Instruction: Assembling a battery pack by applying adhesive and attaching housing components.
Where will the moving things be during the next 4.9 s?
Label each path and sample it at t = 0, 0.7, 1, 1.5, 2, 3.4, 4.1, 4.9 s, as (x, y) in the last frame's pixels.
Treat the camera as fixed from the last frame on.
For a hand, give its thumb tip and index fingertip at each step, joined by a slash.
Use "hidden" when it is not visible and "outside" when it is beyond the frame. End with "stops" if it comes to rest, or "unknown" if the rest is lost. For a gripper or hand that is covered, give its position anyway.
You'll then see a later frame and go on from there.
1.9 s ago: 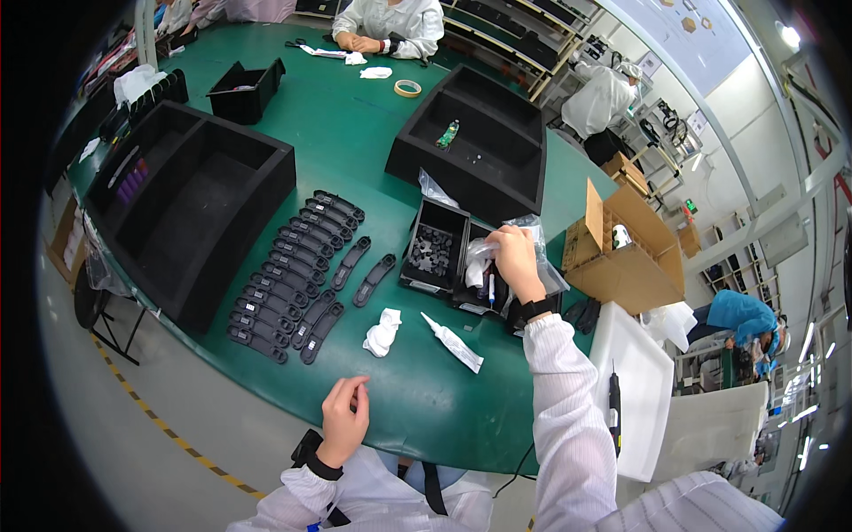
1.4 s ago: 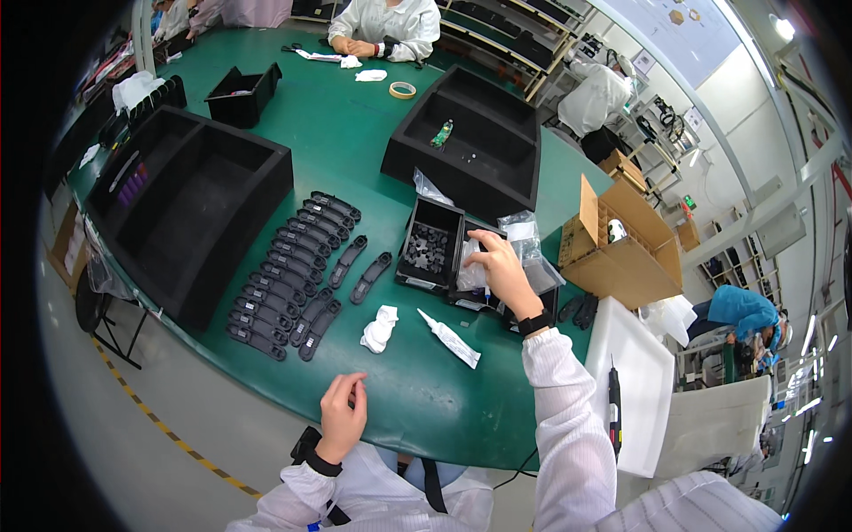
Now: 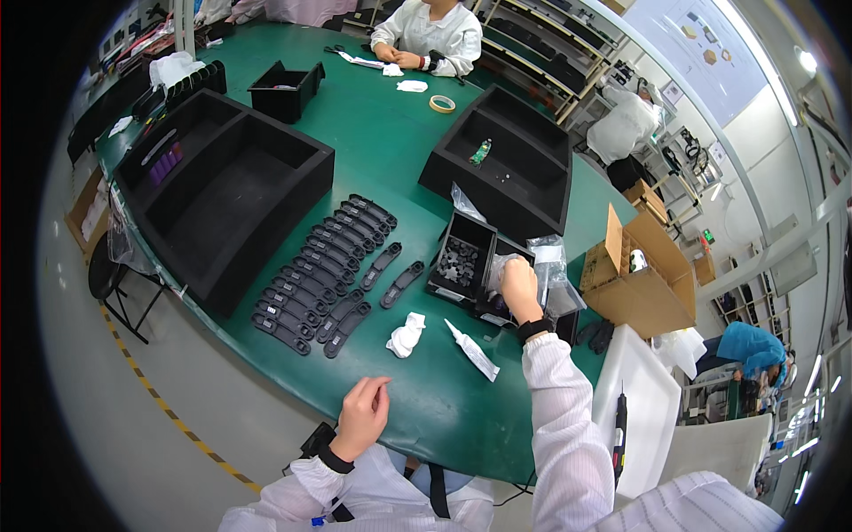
purple battery pack with circuit board: (481, 153) (481, 153) (481, 153) (482, 157) (497, 196) (450, 499) (451, 483) (455, 473)
left hand: (383, 390)/(388, 382) (383, 393)/(387, 386) (386, 396)/(390, 388) (384, 410)/(385, 399) (381, 390)/(382, 379) (435, 500)/(442, 486) (417, 483)/(440, 467) (418, 477)/(437, 460)
right hand: (507, 275)/(508, 274) (506, 262)/(508, 255) (500, 167)/(505, 172) (480, 158)/(488, 161) (520, 203)/(518, 195) (456, 519)/(478, 505) (459, 504)/(482, 482) (435, 484)/(442, 486)

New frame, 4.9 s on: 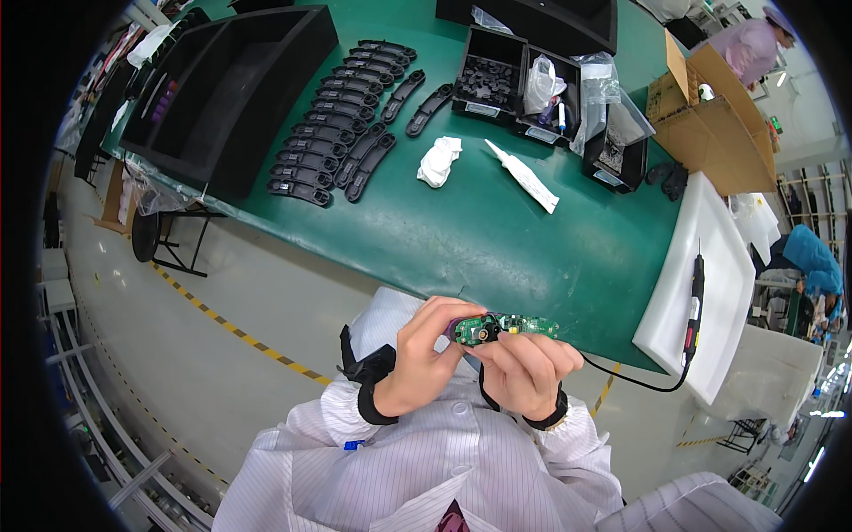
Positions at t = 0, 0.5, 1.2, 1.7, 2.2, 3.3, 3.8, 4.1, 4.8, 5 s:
purple battery pack with circuit board: (501, 330) (500, 331) (448, 323) (442, 329) (477, 305) (526, 271) (579, 277) (585, 283) (597, 301) (578, 306)
curved black plastic end cover: (429, 109) (429, 109) (429, 109) (429, 109) (429, 109) (429, 109) (432, 105) (411, 101) (429, 310) (437, 307)
left hand: (458, 338)/(478, 311) (458, 339)/(478, 313) (455, 327)/(456, 315) (467, 331)/(453, 323) (452, 313)/(448, 302) (502, 294)/(495, 259) (429, 129)/(413, 113) (405, 124)/(390, 110) (418, 320)/(426, 281) (426, 310)/(452, 284)
right hand: (475, 345)/(481, 347) (487, 346)/(483, 345) (487, 345)/(481, 333) (478, 342)/(474, 326) (478, 348)/(470, 317) (535, 295)/(529, 265) (594, 298)/(589, 272) (599, 303)/(593, 276) (622, 306)/(617, 282) (611, 312)/(606, 284)

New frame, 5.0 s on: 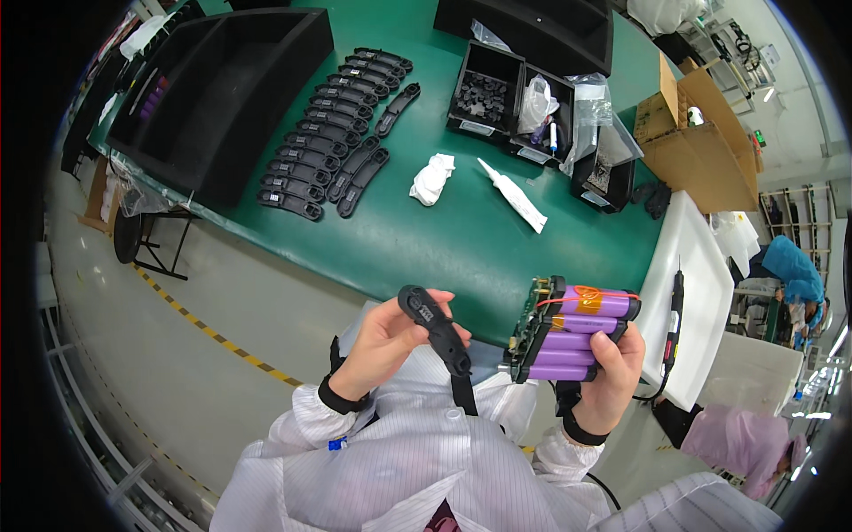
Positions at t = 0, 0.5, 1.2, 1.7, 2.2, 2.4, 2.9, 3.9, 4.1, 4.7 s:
purple battery pack with circuit board: (571, 330) (531, 338) (507, 350) (507, 360) (512, 367) (514, 348) (508, 327) (486, 307) (485, 304) (500, 350)
curved black plastic end cover: (435, 329) (443, 332) (448, 334) (444, 346) (454, 356) (462, 337) (466, 326) (463, 266) (478, 260) (511, 308)
left hand: (425, 331)/(447, 304) (440, 336)/(457, 303) (458, 354)/(467, 321) (464, 363)/(475, 327) (473, 369)/(479, 336) (469, 355)/(474, 321) (458, 317)/(451, 296) (491, 350)/(452, 260) (480, 341)/(466, 254) (453, 365)/(521, 302)
right hand: (600, 334)/(595, 306) (550, 343)/(552, 316) (520, 369)/(538, 347) (527, 379)/(535, 353) (527, 380)/(534, 358) (524, 359)/(539, 343) (522, 314)/(520, 319) (492, 325)/(496, 304) (482, 348)/(516, 295) (502, 365)/(561, 317)

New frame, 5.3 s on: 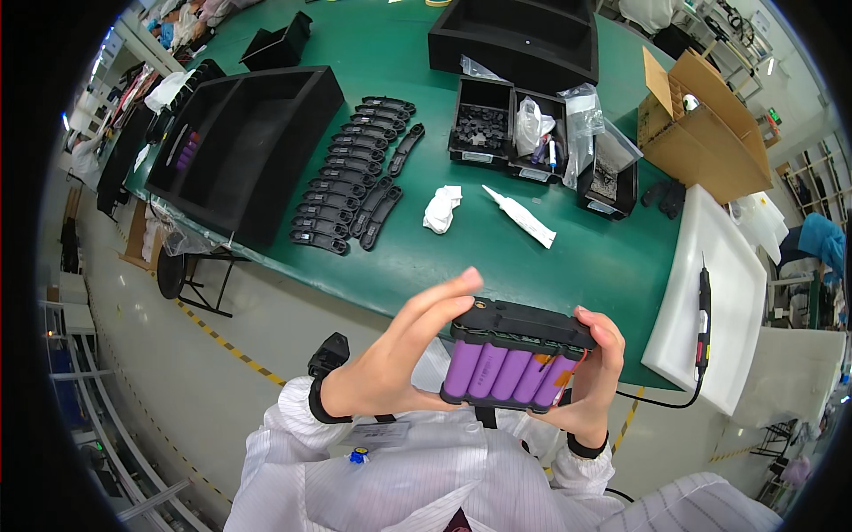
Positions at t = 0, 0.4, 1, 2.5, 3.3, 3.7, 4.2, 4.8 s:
purple battery pack with circuit board: (513, 370) (503, 395) hidden (510, 389) (511, 396) (499, 352) (483, 316) (483, 305)
curved black plastic end cover: (523, 323) (516, 361) (503, 408) (519, 333) (522, 347) (500, 304) (482, 299) hidden
left hand: (472, 397)/(476, 298) (455, 400)/(457, 349) (426, 388)/(419, 406) (463, 430)/(462, 308) (462, 431)/(463, 325) (471, 396)/(458, 289) (468, 319)/(446, 294) (470, 299)/(454, 288)
right hand: (514, 398)/(590, 328) (518, 395)/(594, 360) (521, 397)/(569, 408) (515, 425)/(585, 322) (517, 431)/(592, 336) (506, 399)/(555, 299) (500, 323)/(517, 297) (498, 310)/(517, 298)

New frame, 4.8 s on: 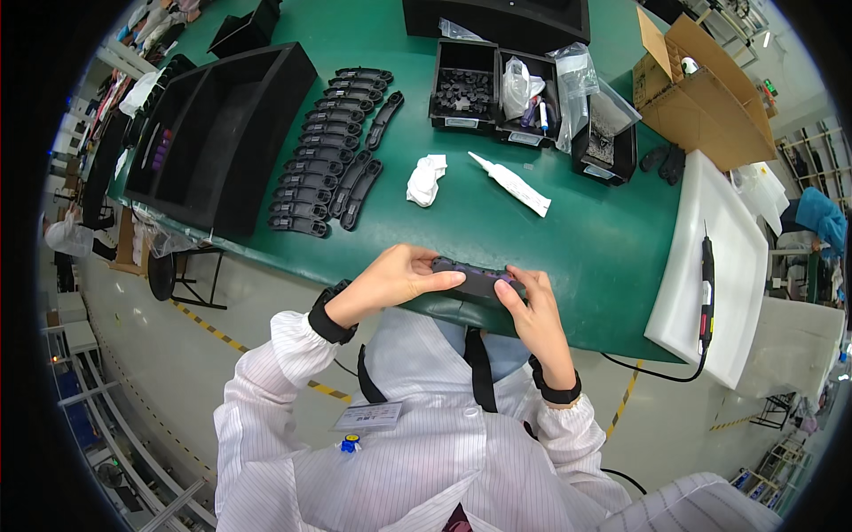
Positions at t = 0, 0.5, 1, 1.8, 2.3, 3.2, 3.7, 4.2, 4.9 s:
left hand: (462, 277)/(444, 264) (458, 268)/(438, 244) (452, 300)/(477, 288) (470, 302)/(480, 290) (468, 291)/(481, 281) unknown
right hand: (492, 287)/(511, 271) (490, 274)/(507, 266) (558, 257)/(571, 238) (598, 149)/(594, 150) (611, 140)/(612, 134) (521, 273)/(518, 270) (564, 235)/(562, 232) (616, 158)/(616, 152) (520, 281)/(519, 276)

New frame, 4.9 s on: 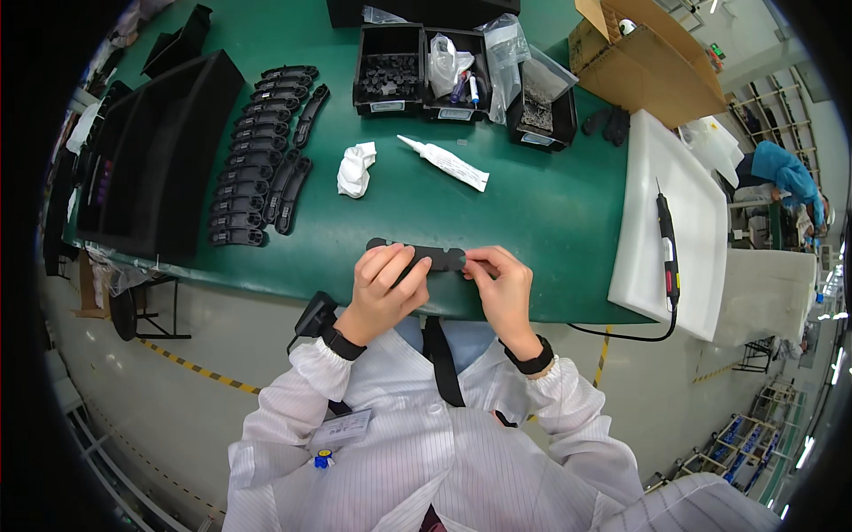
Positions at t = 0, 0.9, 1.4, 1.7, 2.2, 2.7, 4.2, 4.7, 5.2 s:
purple battery pack with circuit board: (419, 258) (420, 258) (419, 259) (418, 258) (409, 259) (401, 259) (417, 239) (414, 237) (410, 234)
right hand: (467, 262)/(466, 256) (466, 264)/(465, 252) (461, 257)/(464, 256) (459, 260)/(463, 259) (459, 259)/(457, 258) (442, 257)/(443, 259) (401, 288)/(435, 250) (396, 264)/(440, 227) (406, 257)/(424, 212)

